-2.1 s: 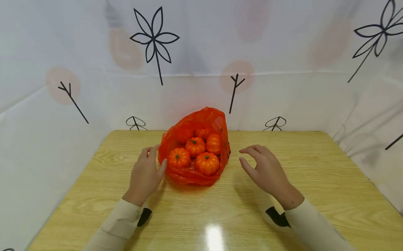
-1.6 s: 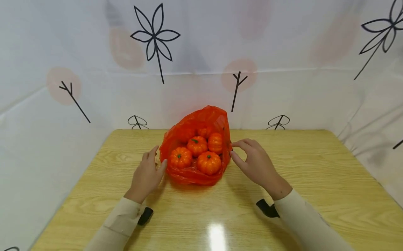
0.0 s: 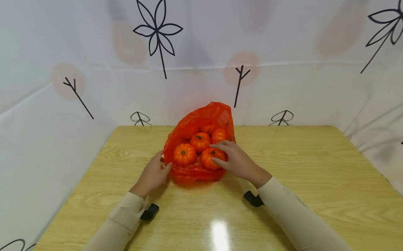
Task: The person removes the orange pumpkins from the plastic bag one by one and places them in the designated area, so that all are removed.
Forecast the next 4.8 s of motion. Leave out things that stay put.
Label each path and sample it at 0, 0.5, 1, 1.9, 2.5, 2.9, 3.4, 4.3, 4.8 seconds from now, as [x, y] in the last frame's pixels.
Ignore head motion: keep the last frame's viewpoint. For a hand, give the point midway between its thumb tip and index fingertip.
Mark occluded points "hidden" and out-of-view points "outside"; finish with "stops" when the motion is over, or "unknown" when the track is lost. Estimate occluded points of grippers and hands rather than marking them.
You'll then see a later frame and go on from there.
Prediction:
left hand: [174, 156] [176, 160] [177, 161] stops
right hand: [216, 155] [218, 154] [218, 156] [218, 161] [219, 161] [219, 162] [218, 163] [219, 162] [224, 159]

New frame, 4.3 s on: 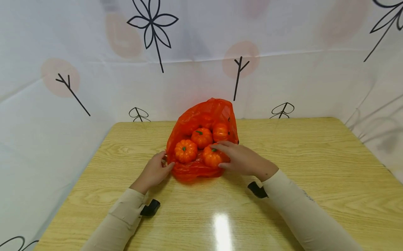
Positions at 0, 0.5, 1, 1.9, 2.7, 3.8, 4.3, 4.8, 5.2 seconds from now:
small orange pumpkin: [214, 156] [220, 154] [228, 143] [251, 125] [254, 133] [253, 140] stops
right hand: [219, 158] [225, 155] [235, 145] [258, 126] [260, 134] [260, 141] [260, 141] [248, 134] [236, 139]

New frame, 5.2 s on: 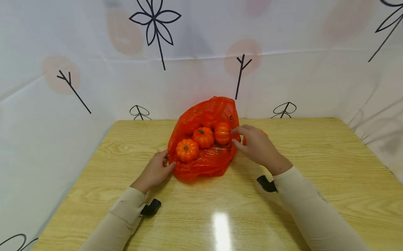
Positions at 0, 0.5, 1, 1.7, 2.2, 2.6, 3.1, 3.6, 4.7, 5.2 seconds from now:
right hand: [238, 139] [228, 144] [217, 145] [206, 147] [199, 150] [193, 154] [193, 156] stops

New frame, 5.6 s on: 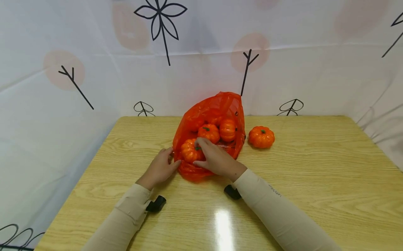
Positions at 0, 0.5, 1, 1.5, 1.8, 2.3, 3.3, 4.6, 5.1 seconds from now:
small orange pumpkin: [191, 151] [192, 150] [194, 147] [197, 149] [200, 150] [208, 149] [233, 129] [274, 117] [281, 121]
right hand: [200, 156] [199, 155] [201, 153] [207, 151] [208, 150] [213, 150] [242, 128] [281, 114] [289, 117]

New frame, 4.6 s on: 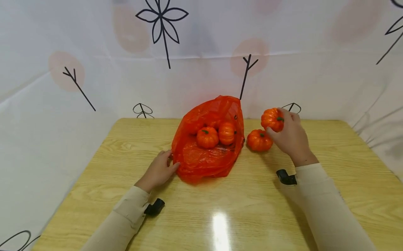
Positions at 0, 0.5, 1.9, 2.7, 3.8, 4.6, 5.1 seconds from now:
small orange pumpkin: [273, 121] [279, 124] [280, 133] stops
right hand: [279, 118] [287, 121] [287, 130] [286, 128] [264, 122] [228, 131] [215, 134]

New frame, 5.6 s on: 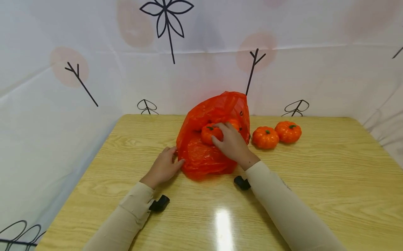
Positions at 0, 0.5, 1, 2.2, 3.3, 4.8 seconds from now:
small orange pumpkin: [212, 134] [211, 135] [209, 139] [216, 146] [219, 147] [249, 144]
right hand: [217, 133] [215, 135] [214, 140] [221, 148] [227, 152] [258, 149]

